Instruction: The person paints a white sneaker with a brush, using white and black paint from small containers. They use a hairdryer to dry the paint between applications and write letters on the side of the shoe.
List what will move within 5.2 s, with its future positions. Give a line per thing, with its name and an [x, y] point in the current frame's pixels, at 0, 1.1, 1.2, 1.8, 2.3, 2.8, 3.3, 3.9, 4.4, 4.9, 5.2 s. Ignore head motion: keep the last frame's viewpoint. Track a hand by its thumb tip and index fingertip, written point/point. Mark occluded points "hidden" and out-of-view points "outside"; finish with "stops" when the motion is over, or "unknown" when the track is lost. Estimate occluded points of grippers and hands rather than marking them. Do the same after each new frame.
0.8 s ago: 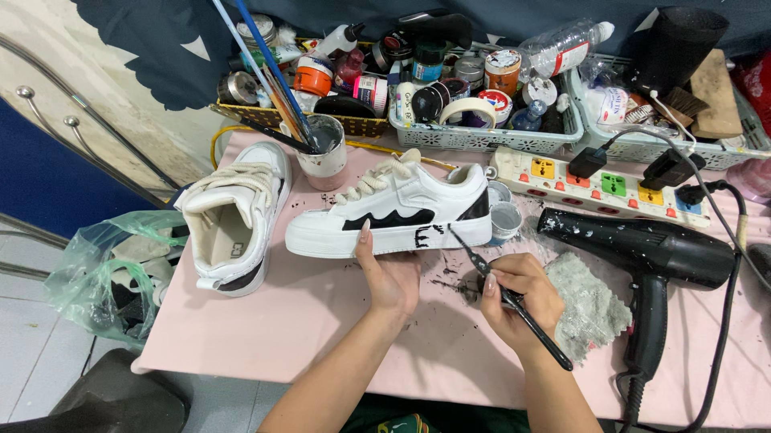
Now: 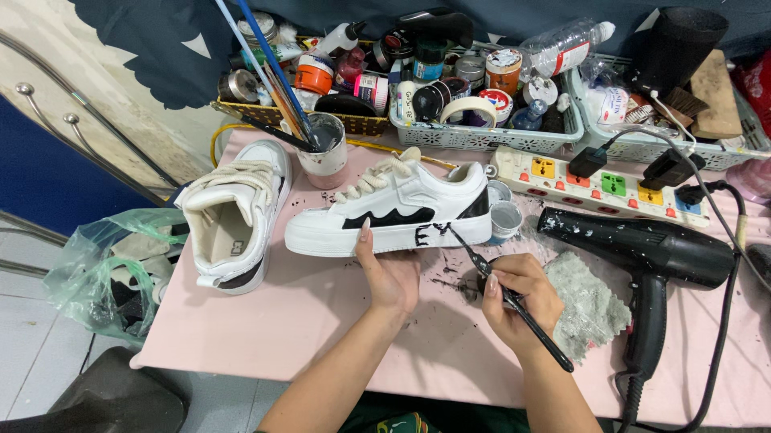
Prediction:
black paintbrush: [511, 298] [610, 297] [631, 284] [569, 299] [562, 292] [579, 334] [510, 306] stops
right hand: [488, 274]/[502, 279] [597, 275]/[590, 276] [612, 270]/[611, 268] [541, 288]/[550, 287] [533, 285]/[538, 282] [552, 300]/[570, 306] [485, 278]/[499, 279] stops

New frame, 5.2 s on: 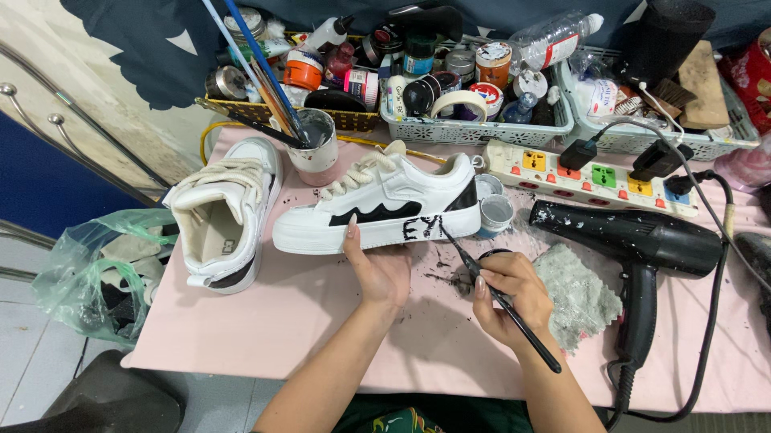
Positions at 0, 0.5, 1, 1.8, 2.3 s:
black paintbrush: [501, 301] [560, 313] [543, 284] [512, 289] [514, 289]
right hand: [479, 276]/[492, 277] [531, 285]/[546, 287] [517, 275]/[524, 271] [486, 264]/[506, 266] [489, 262]/[507, 266]

